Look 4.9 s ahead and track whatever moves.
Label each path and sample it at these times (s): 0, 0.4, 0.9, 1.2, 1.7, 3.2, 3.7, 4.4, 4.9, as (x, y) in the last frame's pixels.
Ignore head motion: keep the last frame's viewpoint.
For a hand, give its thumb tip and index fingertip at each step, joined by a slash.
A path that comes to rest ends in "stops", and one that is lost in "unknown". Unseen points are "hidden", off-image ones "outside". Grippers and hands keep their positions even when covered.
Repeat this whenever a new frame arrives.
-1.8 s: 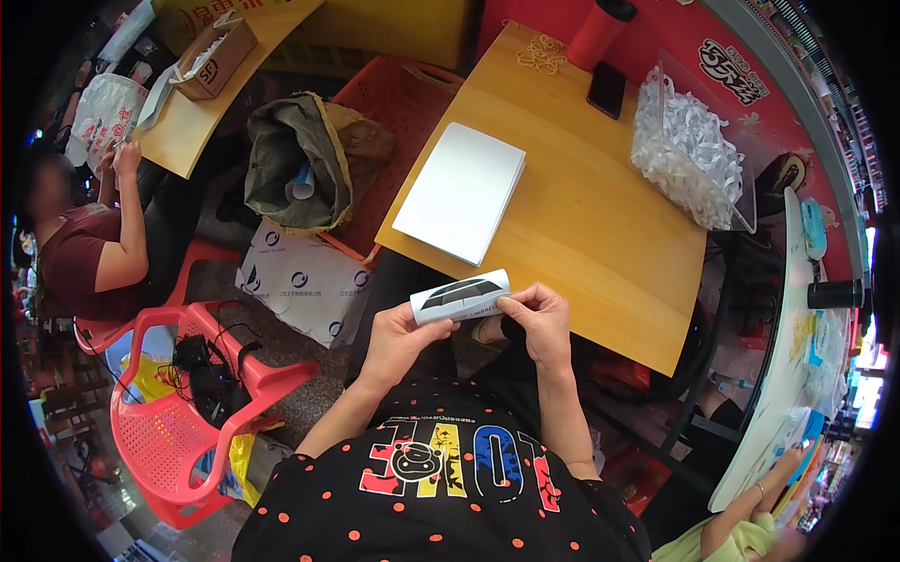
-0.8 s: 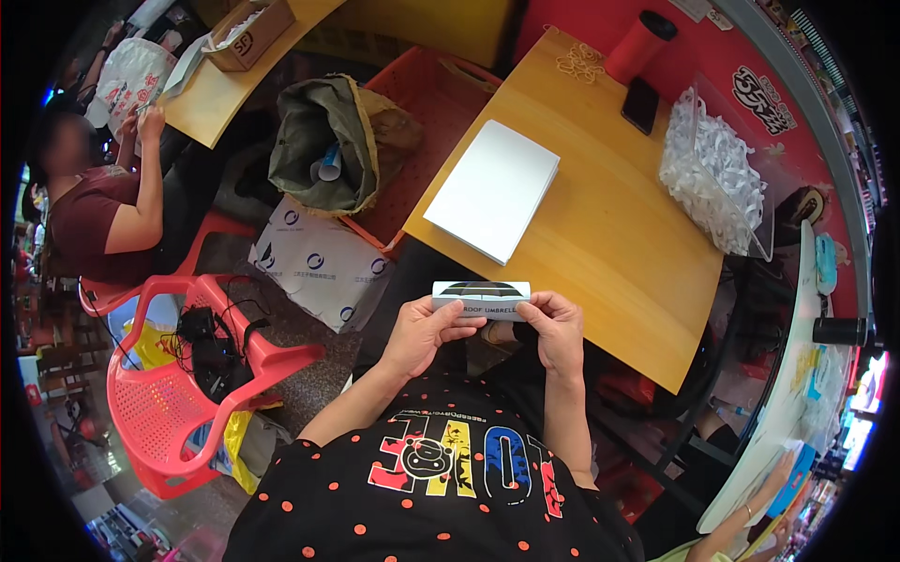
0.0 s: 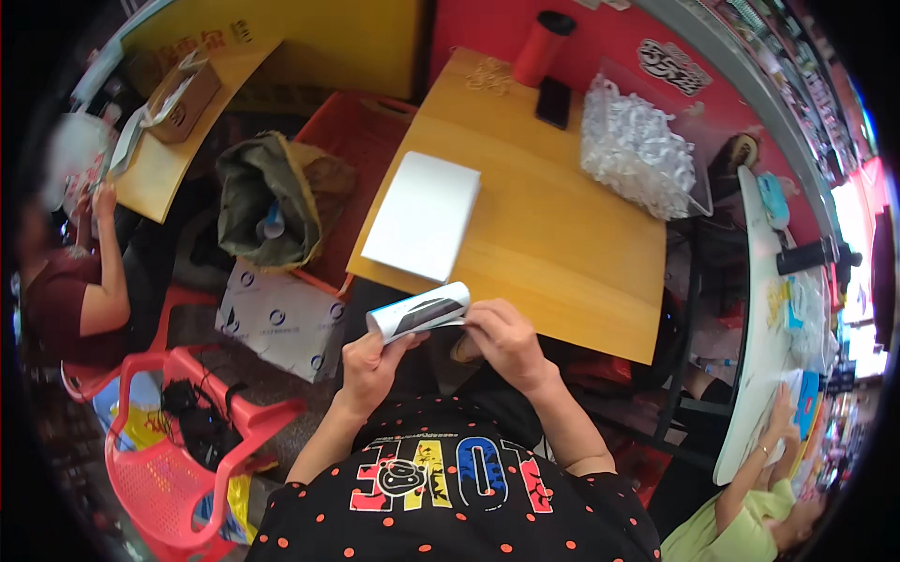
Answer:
printed paper umbrella sleeve: (419, 313) (431, 301) (432, 302) (435, 303) (433, 305) (433, 312) (444, 319) (457, 309) (467, 312)
left hand: (409, 336)/(413, 317) (426, 326)/(427, 307) (424, 328)/(427, 309) (425, 330)/(427, 309) (425, 330)/(427, 312) (426, 344)/(426, 329) (435, 350)/(437, 333) (434, 343)/(442, 326) (448, 334)/(455, 316)
right hand: (470, 327)/(472, 320) (478, 319)/(483, 311) (478, 316)/(480, 306) (478, 313)/(481, 305) (479, 312)/(483, 307) (493, 324)/(494, 329) (490, 316)/(487, 315) (503, 321)/(501, 328) (650, 265)/(642, 270)

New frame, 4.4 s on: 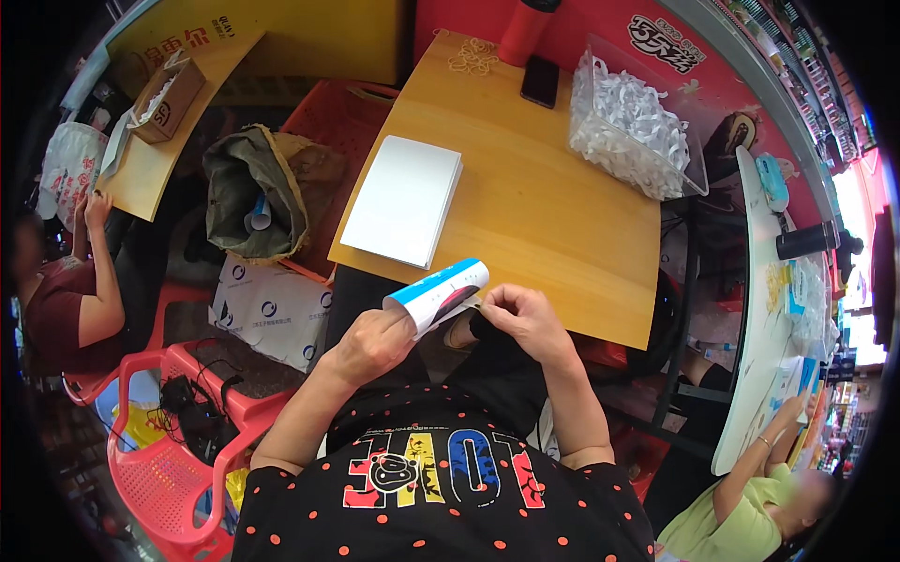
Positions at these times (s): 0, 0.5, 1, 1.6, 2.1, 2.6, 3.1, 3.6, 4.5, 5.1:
printed paper umbrella sleeve: (437, 295) (446, 297) (402, 270) (411, 275) (416, 282) (417, 280) (297, 296) (240, 186) hidden hidden
green and yellow woven sack: (267, 194) (267, 194) (267, 194) (267, 194) (267, 194) (267, 194) (267, 194) (267, 194) (263, 172) (264, 184)
left hand: (416, 331)/(422, 312) (427, 321)/(434, 302) (373, 281)/(389, 272) (379, 282)/(397, 276) (392, 294)/(406, 288) (415, 291)/(408, 280) (266, 309)/(283, 309) (239, 198)/(233, 190) (234, 214)/(240, 226) (225, 250)/(207, 236)
right hand: (484, 306)/(483, 313) (633, 244)/(625, 249) (623, 117)/(624, 112) (467, 276)/(472, 275) (447, 283)/(442, 272) (439, 283)/(438, 277) (451, 274)/(427, 288) (456, 296)/(445, 290) (401, 309)/(393, 301) (313, 214)/(318, 214)

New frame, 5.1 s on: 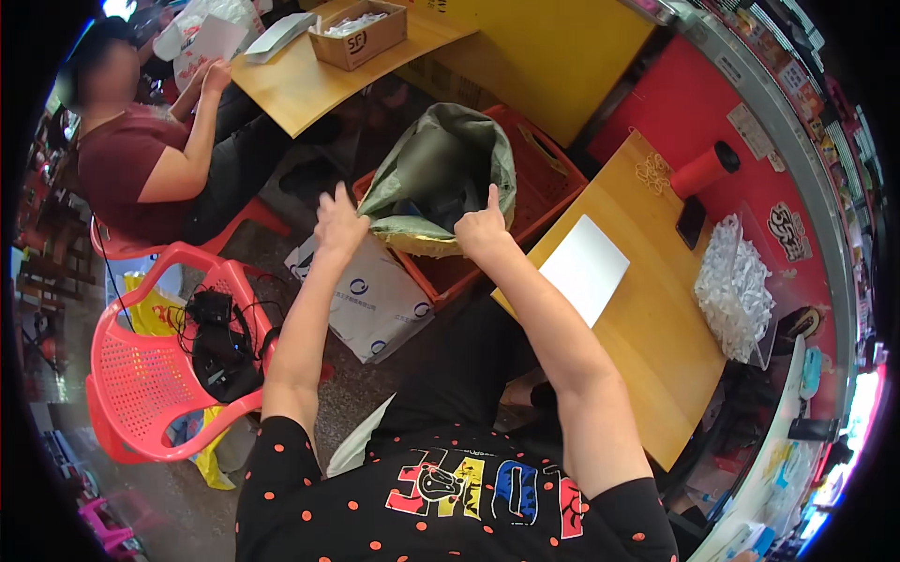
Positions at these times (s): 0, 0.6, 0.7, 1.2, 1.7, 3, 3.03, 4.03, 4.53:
printed paper umbrella sleeve: (585, 268) (585, 268) (585, 268) (585, 268) (585, 268) (581, 292) (577, 307) (583, 397) (578, 380)
green and yellow woven sack: (439, 181) (447, 167) (447, 170) (419, 166) (425, 160) (423, 185) stops
left hand: (360, 215)/(346, 190) (373, 161)/(386, 132) (381, 168)/(383, 140) (410, 184)/(400, 167) (406, 219)/(406, 216) (503, 311)/(536, 349) (505, 311)/(542, 346) (551, 406)/(577, 409) (551, 395)/(561, 386)
right hand: (471, 236)/(471, 238) (466, 253)/(495, 238) (482, 215)/(506, 215) (488, 237)/(489, 215) (559, 299)/(561, 285) (598, 364)/(603, 346) (600, 375)/(604, 359) (619, 407)/(616, 403) (613, 395)/(617, 397)

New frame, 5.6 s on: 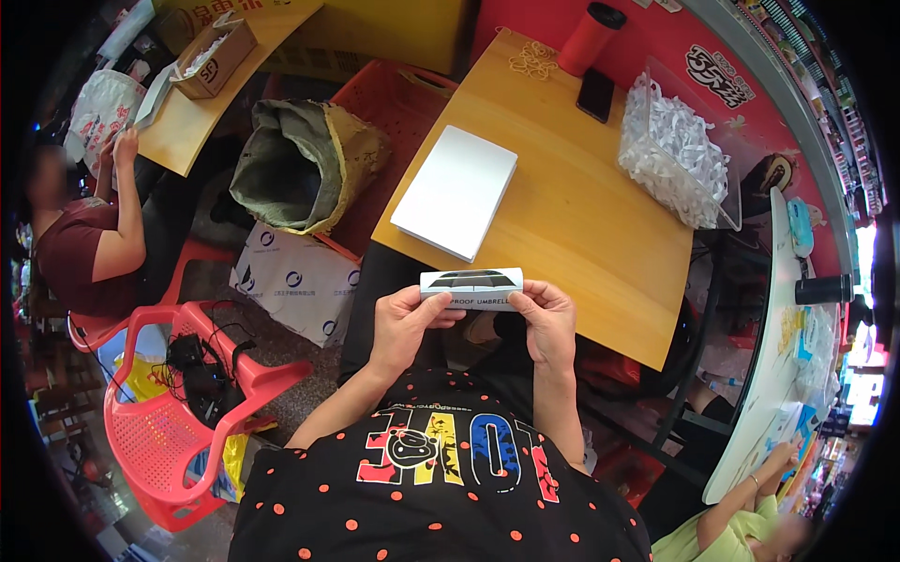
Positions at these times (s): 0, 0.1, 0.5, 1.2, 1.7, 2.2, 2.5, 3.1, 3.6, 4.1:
left hand: (445, 293)/(455, 290) (442, 292)/(454, 290) (436, 289)/(449, 291) (445, 295)/(456, 290) (444, 296)/(453, 292) (446, 304)/(452, 290) (453, 307)/(459, 292) (452, 308)/(456, 291) stops
right hand: (513, 294)/(516, 284) (512, 296)/(514, 287) (505, 300)/(506, 294) (499, 301)/(492, 295) (497, 301)/(494, 293) (503, 310)/(508, 305) (502, 319)/(506, 306) (504, 310)/(507, 301) (503, 312)/(508, 301) (510, 306)/(518, 298)

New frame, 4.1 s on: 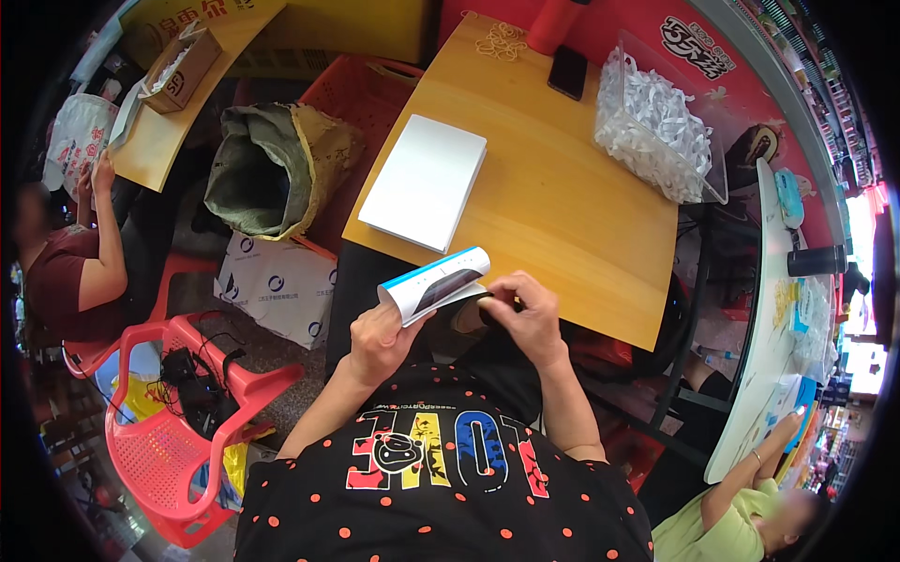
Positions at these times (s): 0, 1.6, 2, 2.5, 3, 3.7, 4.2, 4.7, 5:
printed paper umbrella sleeve: (435, 285) (446, 291) (447, 294) (448, 299) (448, 303) (450, 292) (447, 286) (432, 259) (442, 264)
white adhesive backing strip: hidden hidden hidden hidden hidden (479, 301) (593, 207) hidden hidden
left hand: (426, 311)/(423, 295) (436, 318)/(436, 303) (435, 322)/(436, 307) (434, 326)/(436, 310) (430, 330)/(433, 315) (436, 319)/(438, 300) (437, 309)/(442, 294) (400, 267)/(412, 263) (415, 271)/(427, 265)
right hand: (488, 297)/(495, 289) (492, 303)/(499, 300) (491, 304)/(498, 300) (497, 302)/(497, 299) (494, 309)/(496, 315) (492, 304)/(501, 298) (651, 213)/(653, 225) (525, 252)/(527, 247) (492, 277)/(500, 269)

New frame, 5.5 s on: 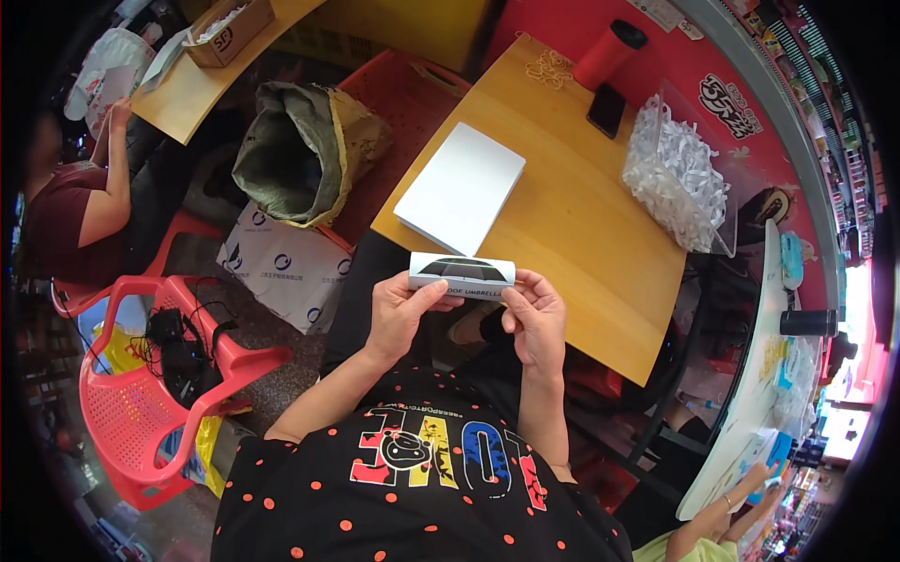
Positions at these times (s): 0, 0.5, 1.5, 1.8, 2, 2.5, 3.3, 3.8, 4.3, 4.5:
printed paper umbrella sleeve: (463, 277) (468, 280) (294, 169) hidden hidden hidden hidden hidden hidden hidden
printed paper umbrella sleeve: (460, 187) (460, 187) (462, 185) (456, 194) (450, 201) (430, 307) (460, 298) stops
left hand: (441, 284)/(451, 279) (461, 291)/(460, 285) (272, 186)/(256, 180) (321, 236)/(318, 223) (348, 249)/(361, 247) (409, 292)/(424, 272) (421, 314)/(430, 305) (418, 311)/(439, 300) (427, 307)/(435, 299) (425, 308)/(436, 303)
right hand: (509, 288)/(510, 279) (492, 288)/(490, 282) (473, 256)/(474, 229) (476, 257)/(471, 242) (477, 257)/(470, 243) (492, 352)/(490, 349) (502, 313)/(504, 307) (497, 305)/(505, 309) (494, 303)/(494, 303) (494, 303)/(495, 304)

